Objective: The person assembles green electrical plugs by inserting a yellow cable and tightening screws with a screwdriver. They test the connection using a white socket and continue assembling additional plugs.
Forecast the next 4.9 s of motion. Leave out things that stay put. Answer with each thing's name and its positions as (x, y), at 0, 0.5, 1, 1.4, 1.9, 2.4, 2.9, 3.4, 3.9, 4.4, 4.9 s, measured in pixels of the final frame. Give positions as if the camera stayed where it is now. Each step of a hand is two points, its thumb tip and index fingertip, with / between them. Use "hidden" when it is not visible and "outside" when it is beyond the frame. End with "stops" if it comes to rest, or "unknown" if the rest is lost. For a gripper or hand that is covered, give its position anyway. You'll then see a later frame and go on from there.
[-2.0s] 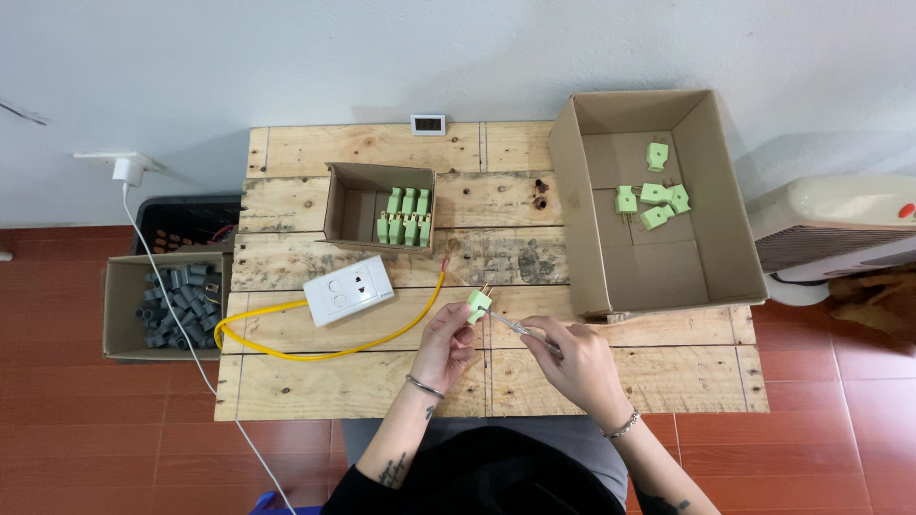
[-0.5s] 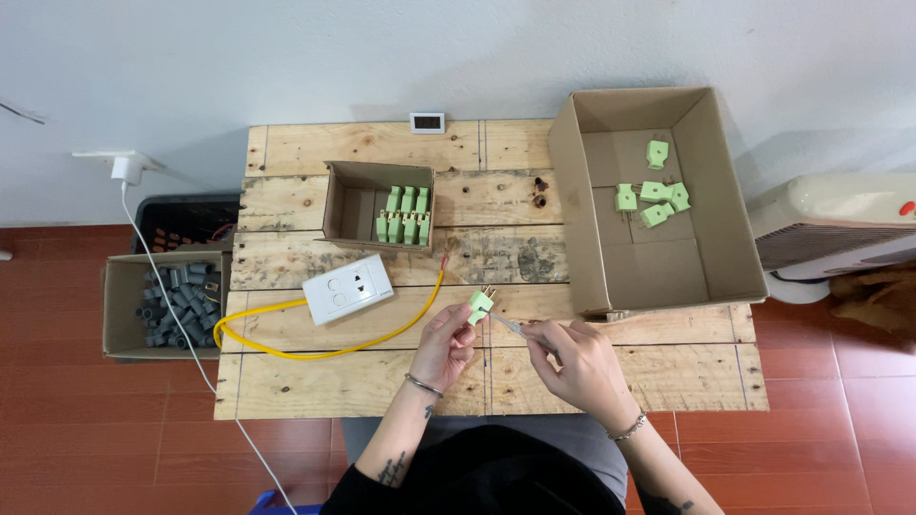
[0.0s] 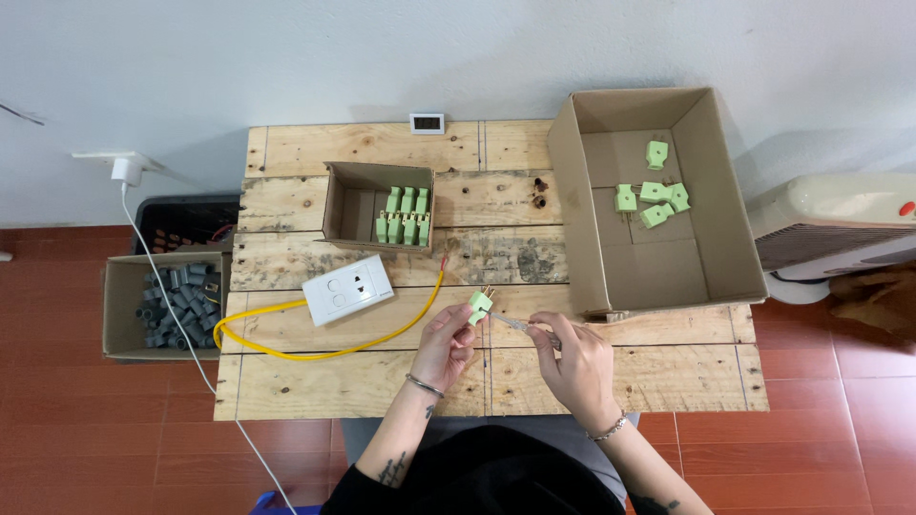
right hand: (531, 327)/(530, 321) (530, 337)/(523, 331) (526, 333)/(531, 326) (535, 329)/(557, 347) (523, 353)/(518, 345) (523, 352)/(514, 335) (529, 336)/(549, 357) (531, 336)/(532, 316) (531, 339)/(517, 336) (523, 332)/(545, 344) (530, 339)/(531, 327)

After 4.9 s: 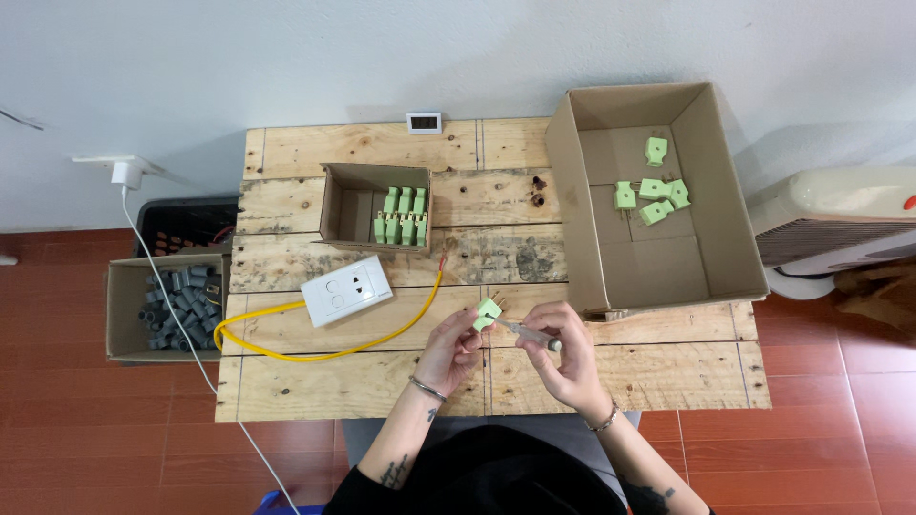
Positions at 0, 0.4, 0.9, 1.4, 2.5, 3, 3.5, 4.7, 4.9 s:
light green electrical plug: (487, 310) (487, 310) (486, 310) (479, 307) (473, 305) (473, 306) (476, 307) (462, 300) (461, 301)
left hand: (477, 311)/(476, 317) (475, 312)/(476, 317) (474, 310)/(474, 315) (470, 308)/(470, 311) (465, 308)/(465, 308) (461, 305)/(464, 309) (465, 306)/(467, 310) (460, 312)/(455, 304) (460, 313)/(453, 303)
right hand: (527, 339)/(529, 327) (537, 329)/(523, 324) (524, 335)/(526, 328) (531, 328)/(555, 336) (525, 334)/(538, 333) (533, 334)/(539, 326) (526, 335)/(532, 328) (524, 328)/(510, 341) (523, 327)/(509, 343)

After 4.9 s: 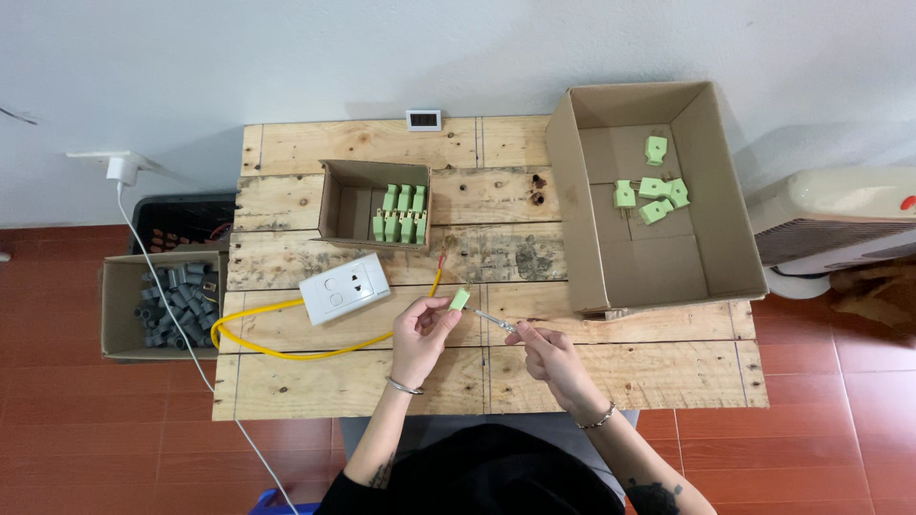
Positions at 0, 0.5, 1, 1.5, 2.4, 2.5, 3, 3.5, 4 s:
right hand: (521, 325)/(507, 341) (512, 342)/(504, 328) (518, 338)/(505, 326) (524, 340)/(506, 325) (512, 340)/(504, 328) (512, 341)/(503, 328) (511, 339)/(500, 326) (514, 344)/(505, 326) (511, 347)/(504, 333)

